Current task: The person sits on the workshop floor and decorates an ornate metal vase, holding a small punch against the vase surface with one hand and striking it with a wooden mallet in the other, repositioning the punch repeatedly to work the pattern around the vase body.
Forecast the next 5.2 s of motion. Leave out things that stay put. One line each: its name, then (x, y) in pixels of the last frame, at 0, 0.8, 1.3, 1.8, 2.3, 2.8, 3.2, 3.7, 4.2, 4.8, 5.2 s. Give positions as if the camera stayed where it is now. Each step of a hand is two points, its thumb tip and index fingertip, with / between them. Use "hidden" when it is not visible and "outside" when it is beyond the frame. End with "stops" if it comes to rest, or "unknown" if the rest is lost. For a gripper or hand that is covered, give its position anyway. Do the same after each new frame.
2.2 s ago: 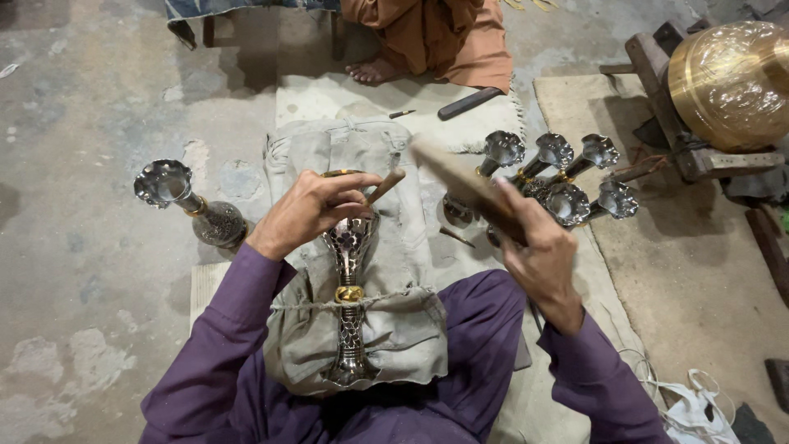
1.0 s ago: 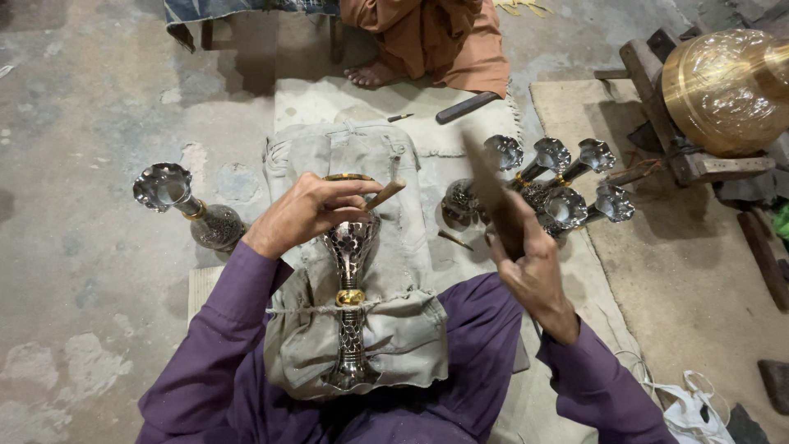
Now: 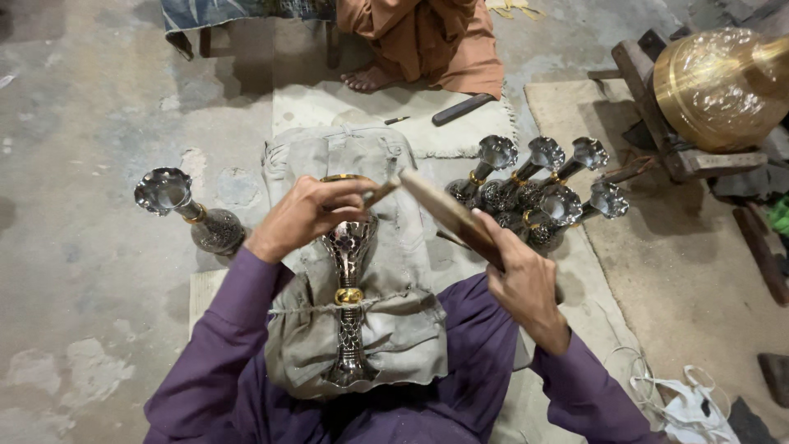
small metal punch: (382, 191) (381, 192) (384, 187) (383, 185) (331, 190) (355, 191) (350, 194) (348, 194) (348, 196) (347, 201) (262, 262)
flat wooden mallet stick: (466, 227) (461, 207) (465, 201) (505, 188) (507, 272) (459, 159) (419, 163) (417, 162) (414, 166) (407, 171) (426, 232)
left hand: (363, 218)/(379, 185) (365, 217)/(378, 181) (364, 215)/(379, 179) (364, 213)/(377, 175) (338, 219)/(332, 183) (351, 216)/(350, 183) (352, 217)/(347, 182) (349, 217)/(346, 184) (347, 218)/(344, 185) (346, 220)/(342, 191) (294, 269)/(282, 258)
right hand: (494, 259)/(482, 213) (490, 231)/(496, 189) (494, 227)/(493, 187) (499, 234)/(510, 182) (430, 316)/(442, 299) (470, 227)/(482, 180) (475, 181)/(452, 138) (467, 168)/(439, 135) (465, 171)/(432, 136) (455, 179)/(421, 139) (419, 306)/(418, 269)

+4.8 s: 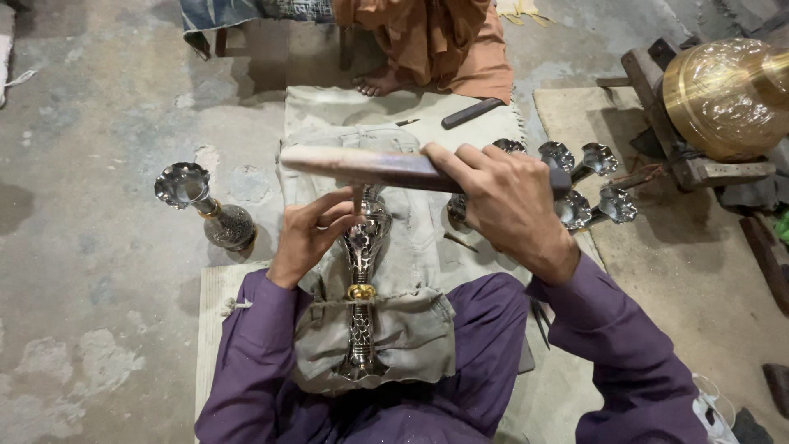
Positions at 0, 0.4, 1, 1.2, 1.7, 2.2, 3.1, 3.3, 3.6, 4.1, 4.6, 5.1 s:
small metal punch: (357, 200) (272, 258) (318, 297) (302, 276) (332, 219) (332, 227) (331, 228) (332, 228) stops
flat wooden mallet stick: (419, 171) (435, 233) (355, 339) (369, 323) (501, 244) (430, 195) (397, 180) (377, 174) (425, 175) (425, 173) (418, 175) (403, 183)
left hand: (356, 219)/(353, 190) (303, 267)/(291, 255) (346, 316)/(327, 290) (330, 296)/(311, 271) (346, 232)/(326, 201) (352, 233)/(334, 209) (349, 233)/(335, 214) (350, 231)/(335, 214) (352, 235)/(333, 212) (351, 235)/(328, 208) (352, 234)/(334, 210) (353, 235)/(337, 211)
right hand: (466, 180)/(435, 140) (426, 305)/(427, 269) (387, 368)/(384, 342) (391, 369)/(388, 343) (434, 305)/(444, 291) (474, 211)/(442, 177) (439, 179)/(389, 153) (435, 184)/(387, 147) (435, 187)/(385, 163) (437, 181)/(382, 160) (435, 182)/(391, 155) (441, 182)/(396, 148)

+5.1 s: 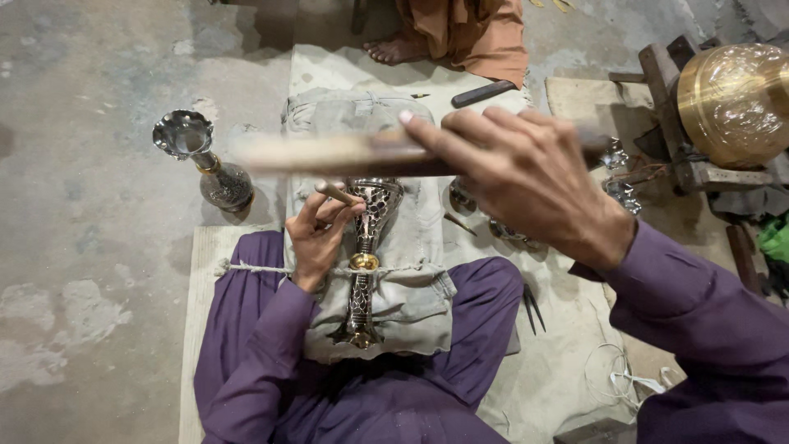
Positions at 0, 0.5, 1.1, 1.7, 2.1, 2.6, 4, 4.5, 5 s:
flat wooden mallet stick: (417, 154) (399, 145) (476, 161) (412, 120) (469, 143) (482, 161) (432, 152) (470, 169) (479, 176)
left hand: (354, 205)/(340, 179) (354, 205)/(343, 178) (354, 203)/(339, 174) (353, 201)/(344, 173) (350, 190)/(337, 163) (359, 195)/(350, 167) (358, 200)/(351, 174) stops
right hand: (454, 158)/(415, 117) (460, 178)/(427, 114) (486, 160)/(452, 130) (489, 156)/(451, 94) (482, 141)/(438, 114) (499, 164)/(456, 134) (475, 168)/(460, 123) (487, 174)/(455, 140) (486, 176)/(452, 146)

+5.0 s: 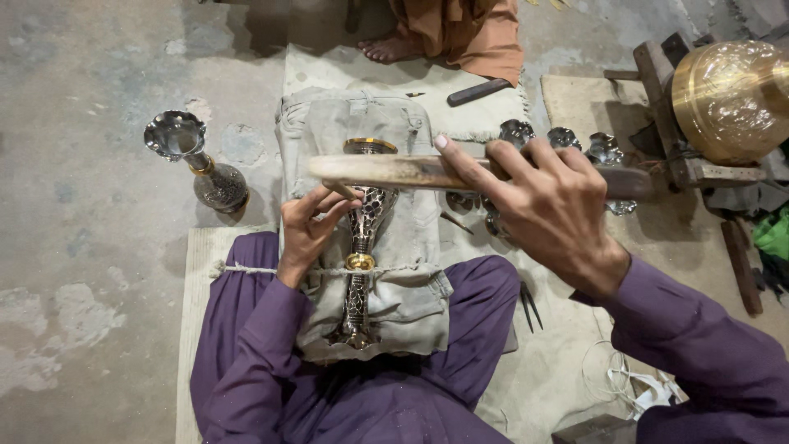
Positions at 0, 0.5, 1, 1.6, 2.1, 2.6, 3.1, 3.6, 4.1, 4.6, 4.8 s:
small metal punch: (341, 191) (347, 184) (352, 177) (349, 175) (351, 175) (351, 177) (352, 179) (355, 185) stops
flat wooden mallet stick: (475, 175) (446, 191) (472, 169) (483, 168) (459, 143) (438, 143) (447, 159) (471, 173) (473, 173) (467, 175) (464, 179)
left hand: (352, 203)/(349, 178) (354, 200)/(354, 184) (353, 197)/(357, 163) (355, 194)/(354, 163) (358, 194)/(351, 160) (356, 194)/(351, 165) (357, 196)/(355, 168) (356, 197)/(357, 171) stops
right hand: (482, 175)/(448, 145) (481, 188)/(452, 154) (499, 179)/(469, 143) (511, 167)/(472, 136) (510, 162)/(482, 119) (498, 172)/(469, 109) (482, 181)/(468, 135) (487, 182)/(468, 140) (502, 176)/(477, 143) (517, 181)/(481, 141) (507, 184)/(476, 149)

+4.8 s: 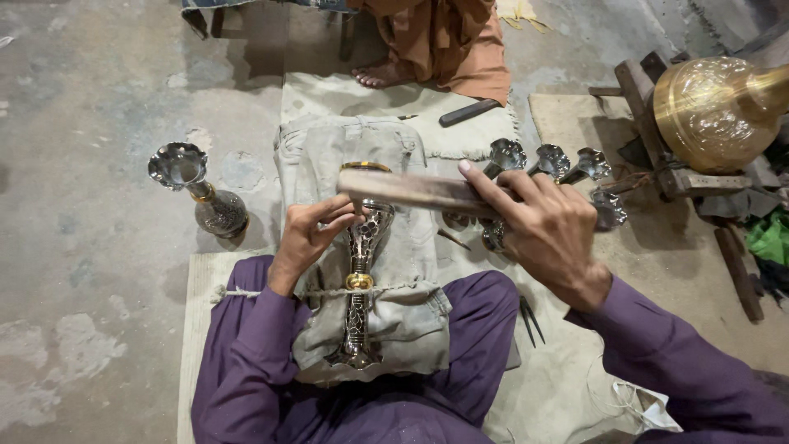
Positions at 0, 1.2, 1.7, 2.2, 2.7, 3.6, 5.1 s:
small metal punch: (357, 207) (368, 196) (358, 185) (360, 190) (362, 194) (366, 197) (369, 193)
flat wooden mallet stick: (459, 197) (496, 172) (447, 198) (449, 149) (457, 185) (450, 188) (449, 194)
right hand: (501, 201)/(469, 168) (491, 196)/(474, 160) (492, 236)/(467, 184) (484, 197)/(484, 140) (491, 199)/(467, 158) (485, 204)/(466, 163) (496, 218)/(481, 177)

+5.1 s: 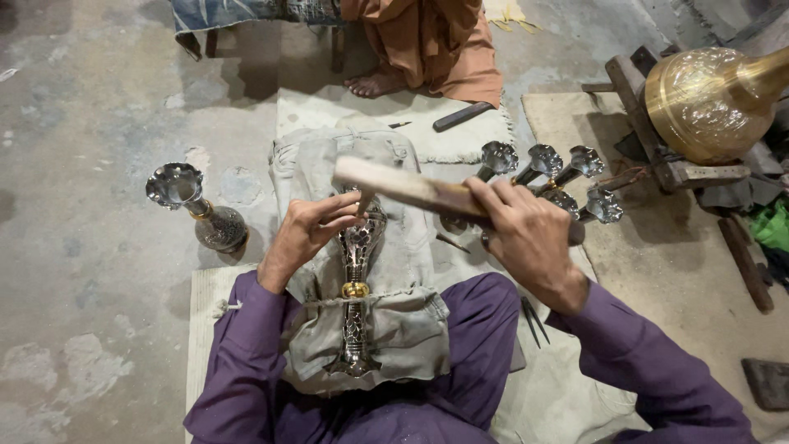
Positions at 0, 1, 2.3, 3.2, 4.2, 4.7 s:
flat wooden mallet stick: (444, 199) (498, 169) (452, 180) (462, 177) (460, 195) (457, 196)
right hand: (493, 221)/(474, 180) (496, 192)/(514, 147) (484, 198)/(477, 161) (491, 207)/(481, 158) (495, 208)/(480, 175) (492, 218)/(479, 180)

